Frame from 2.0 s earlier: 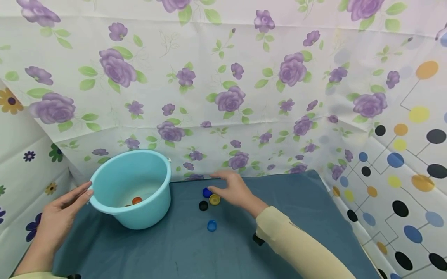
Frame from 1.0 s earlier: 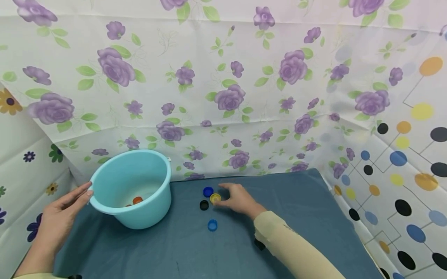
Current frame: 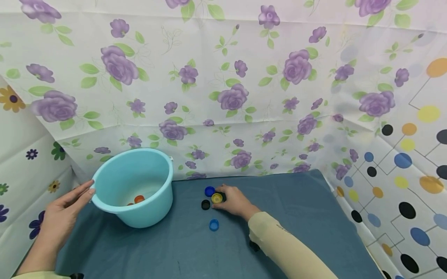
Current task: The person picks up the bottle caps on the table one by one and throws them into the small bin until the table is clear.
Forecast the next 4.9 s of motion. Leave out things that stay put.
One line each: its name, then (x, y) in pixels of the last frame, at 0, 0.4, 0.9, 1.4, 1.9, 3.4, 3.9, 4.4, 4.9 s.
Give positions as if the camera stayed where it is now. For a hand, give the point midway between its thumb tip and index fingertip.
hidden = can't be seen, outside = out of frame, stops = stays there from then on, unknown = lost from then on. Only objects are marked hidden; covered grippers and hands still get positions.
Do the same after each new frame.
yellow bottle cap: (217, 198) (217, 198) (217, 198) (218, 198) (226, 196) (194, 166) (158, 166) (140, 177) (143, 184)
right hand: (211, 196) (212, 196) (214, 197) (215, 197) (222, 196) (192, 166) (158, 167) (140, 178) (138, 180)

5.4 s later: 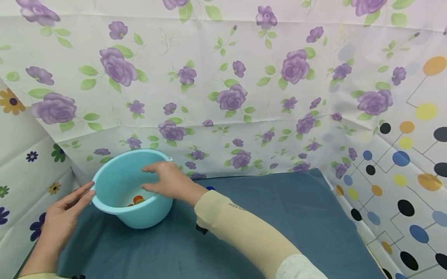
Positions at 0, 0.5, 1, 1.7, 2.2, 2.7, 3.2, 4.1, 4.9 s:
light blue bottle cap: (214, 225) (214, 225) (214, 225) (214, 225) (214, 225) (214, 225) (214, 225) (214, 225) (217, 215)
right hand: (141, 178) (162, 169) (196, 178) (214, 197) (217, 213) (214, 217) (213, 220) (212, 223) (213, 214)

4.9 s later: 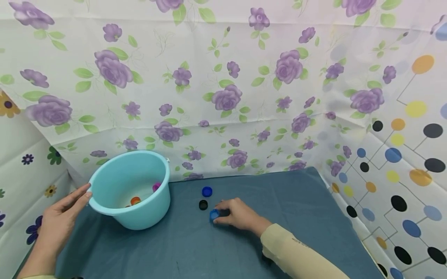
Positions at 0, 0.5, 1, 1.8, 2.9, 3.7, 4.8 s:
light blue bottle cap: (214, 215) (208, 194) (181, 173) (140, 178) (151, 193) stops
right hand: (211, 214) (205, 194) (179, 175) (139, 178) (145, 175) (190, 167) (206, 183)

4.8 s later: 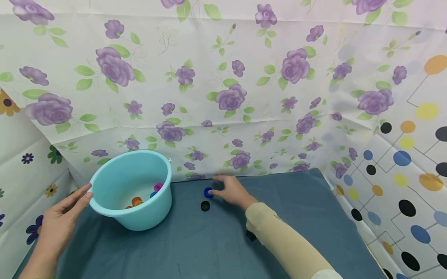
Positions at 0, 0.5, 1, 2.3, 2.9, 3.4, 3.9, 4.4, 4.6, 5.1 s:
dark blue bottle cap: (208, 192) (208, 192) (209, 192) (212, 193) (217, 195) (215, 186) (193, 173) (162, 163) (149, 166) (133, 177)
right hand: (209, 183) (206, 189) (204, 190) (208, 191) (213, 194) (211, 186) (191, 173) (161, 165) (149, 167) (133, 178)

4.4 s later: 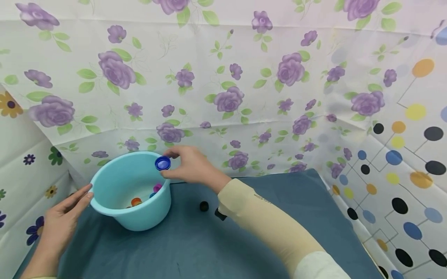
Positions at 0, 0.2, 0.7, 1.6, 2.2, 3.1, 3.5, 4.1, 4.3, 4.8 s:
dark blue bottle cap: (163, 163) (150, 165) (134, 176) hidden hidden hidden hidden hidden hidden hidden
right hand: (161, 165) (149, 167) (133, 178) (136, 178) (174, 167) (206, 194) (202, 198) (202, 201) stops

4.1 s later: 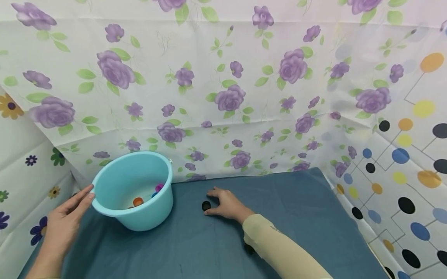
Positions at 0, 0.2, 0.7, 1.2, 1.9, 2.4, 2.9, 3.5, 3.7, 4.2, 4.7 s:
black bottle cap: (206, 205) (206, 205) (206, 205) (206, 204) (208, 200) (204, 183) (184, 170) (149, 170) (145, 175) (140, 179) hidden
right hand: (204, 200) (204, 201) (204, 203) (204, 204) (205, 200) (202, 184) (183, 173) (150, 174) (145, 177) stops

